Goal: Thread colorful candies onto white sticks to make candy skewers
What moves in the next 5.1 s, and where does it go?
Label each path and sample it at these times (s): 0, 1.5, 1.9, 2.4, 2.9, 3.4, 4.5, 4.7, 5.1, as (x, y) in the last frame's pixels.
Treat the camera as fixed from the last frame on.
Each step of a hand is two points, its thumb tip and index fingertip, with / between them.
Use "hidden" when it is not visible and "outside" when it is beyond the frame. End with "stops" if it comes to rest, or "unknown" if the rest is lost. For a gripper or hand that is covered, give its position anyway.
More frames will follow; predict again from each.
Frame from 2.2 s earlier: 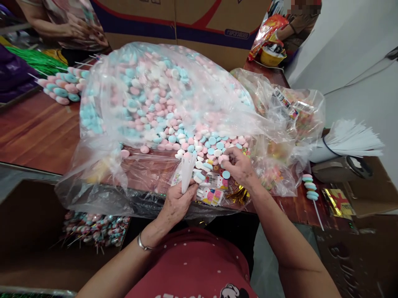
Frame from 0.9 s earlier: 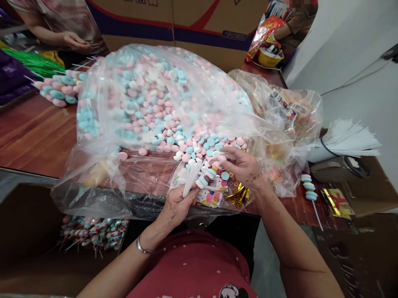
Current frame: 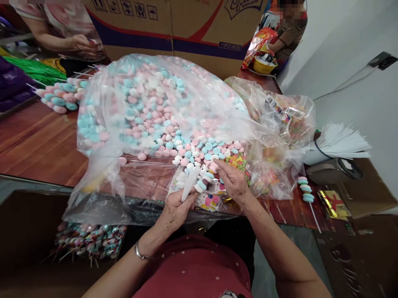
bundle of white sticks: (190, 183) (174, 183) (179, 180) (178, 175) (182, 173) (185, 174) stops
candy skewer with pink top: (206, 178) (241, 178) (305, 189) stops
blue candy: hidden hidden hidden hidden hidden (222, 182) (218, 189) (216, 189) (220, 182)
left hand: (196, 194)/(192, 207) (195, 193)/(194, 190) (199, 190)/(194, 190) (195, 185)/(195, 189) (193, 186)/(193, 187) (197, 188)/(196, 189) stops
right hand: (217, 170)/(209, 161) (239, 182)/(248, 160) (304, 192)/(305, 187) (302, 188)/(306, 179) (221, 171)/(218, 172) (224, 175)/(218, 175) (222, 191)/(220, 193) (219, 190)/(218, 192) (222, 187)/(220, 189)

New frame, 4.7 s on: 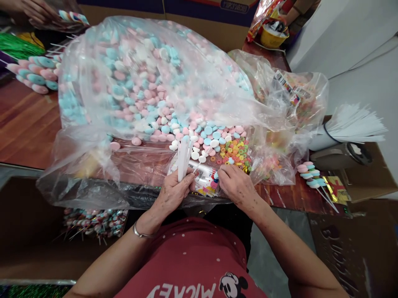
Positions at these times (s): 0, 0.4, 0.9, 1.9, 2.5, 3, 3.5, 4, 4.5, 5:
bundle of white sticks: (183, 160) (184, 160) (183, 160) (186, 162) (197, 166) (198, 166) (196, 166) (191, 166) stops
candy skewer with blue top: (199, 167) (198, 167) (198, 167) (201, 168) (216, 164) (215, 163) (212, 162) (203, 166) stops
blue candy: (216, 175) (221, 168) (220, 168) (220, 171) (232, 154) (226, 154) (220, 153) (203, 166) (202, 170) (201, 169)
left hand: (196, 174)/(195, 174) (197, 174)/(194, 174) (197, 174)/(195, 175) (196, 176)/(197, 176) (198, 179)/(200, 184) (199, 178)/(201, 183) (198, 178)/(202, 180) (197, 179)/(199, 178) stops
right hand: (219, 176)/(218, 178) (223, 173)/(220, 175) (222, 167)/(217, 167) (223, 171)/(222, 175) (234, 154)/(237, 149) (228, 157)/(225, 149) (222, 157)/(217, 147) (207, 170)/(198, 161) (239, 158)/(237, 162) (231, 159)/(225, 161)

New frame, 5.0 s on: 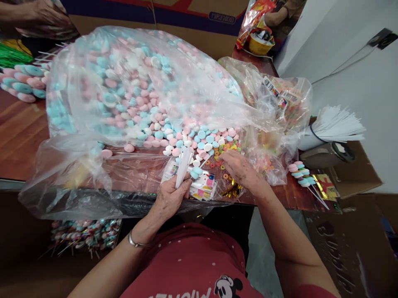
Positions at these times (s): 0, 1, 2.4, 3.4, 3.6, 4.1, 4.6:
bundle of white sticks: (183, 169) (191, 172) (175, 165) (176, 166) (176, 165) (188, 167) (188, 166)
candy skewer with blue top: (198, 171) (206, 172) (191, 166) (193, 167) (193, 166) (202, 169) (201, 166)
blue candy: (196, 173) (201, 176) (189, 168) (191, 169) (190, 169) (198, 172) (197, 171)
right hand: (225, 161)/(219, 164) (220, 161)/(220, 156) (204, 155)/(201, 155) (204, 160)/(203, 162) (208, 160)/(204, 161) (219, 150)/(224, 146) (214, 153)/(212, 148)

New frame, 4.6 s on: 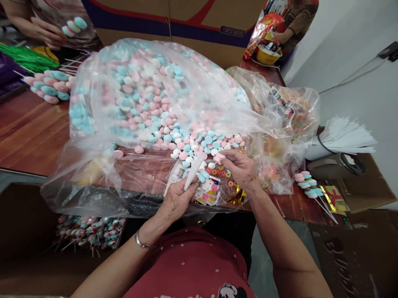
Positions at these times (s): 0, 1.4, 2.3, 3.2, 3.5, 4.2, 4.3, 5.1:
pink candy: (219, 158) (205, 168) (212, 169) (210, 172) (206, 167) stops
left hand: (197, 185)/(199, 189) (195, 184)/(197, 180) (197, 186)/(201, 189) (198, 186)/(199, 192) (197, 184)/(198, 187) (195, 183)/(198, 182) (195, 183)/(198, 183) (197, 183)/(197, 190)
right hand: (220, 159)/(219, 154) (244, 161)/(241, 159) (222, 164)/(220, 157) (216, 172)/(211, 166) (225, 156)/(221, 146) (218, 149)/(215, 143) (217, 149)/(213, 143) (218, 159)/(215, 150)

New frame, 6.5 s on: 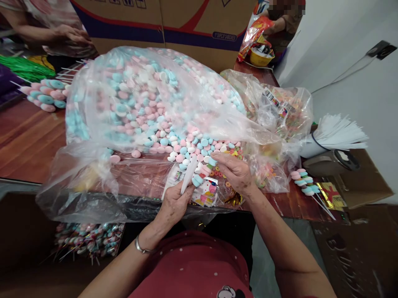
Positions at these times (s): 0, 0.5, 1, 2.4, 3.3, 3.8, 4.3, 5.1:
bundle of white sticks: (188, 175) (188, 175) (186, 174) (177, 171) (189, 178) (191, 187) (179, 191) (161, 187)
candy skewer with blue top: (203, 173) (202, 172) (199, 173) (299, 178) (293, 181) stops
single white stick: hidden hidden hidden hidden hidden (204, 189) (197, 199) (182, 194)
left hand: (194, 186)/(195, 193) (193, 187)/(192, 195) (193, 186)/(193, 192) (194, 182)/(193, 183) (205, 189)/(204, 205) (205, 201)/(203, 218) (198, 209)/(199, 216) (180, 204)/(183, 206)
right hand: (219, 164)/(208, 158) (215, 167)/(209, 159) (209, 171)/(201, 165) (300, 180)/(302, 174) (207, 200)/(208, 184) (205, 193)/(203, 198) (210, 168)/(205, 165) (214, 168)/(209, 167)

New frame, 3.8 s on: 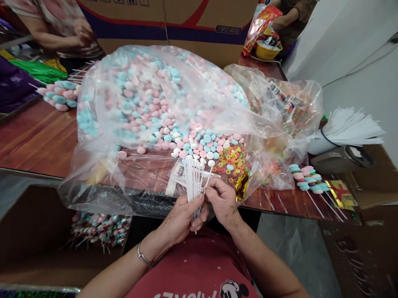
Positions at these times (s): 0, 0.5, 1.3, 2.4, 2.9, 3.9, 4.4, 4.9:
bundle of white sticks: (193, 182) (182, 185) (165, 181) (176, 181) (186, 177) (183, 186) (181, 185) (177, 180)
single white stick: (206, 184) (199, 193) (185, 188) (195, 181) (201, 174) (196, 182) (192, 186) (188, 185)
white candy: hidden hidden hidden hidden (213, 161) (203, 172) (193, 185) (185, 189)
left hand: (206, 195)/(205, 212) (200, 203)/(201, 209) (183, 197)/(186, 200) (185, 195)/(187, 202) (188, 189)/(190, 199) (191, 196)/(192, 199) (193, 195)/(193, 194) (187, 191)/(189, 190)
right hand: (207, 188)/(205, 192) (212, 164)/(208, 161) (216, 164)/(212, 163) (212, 164)/(207, 164) (213, 162)/(216, 156) (206, 179)/(198, 169) (201, 186)/(193, 174) (224, 168)/(221, 169)

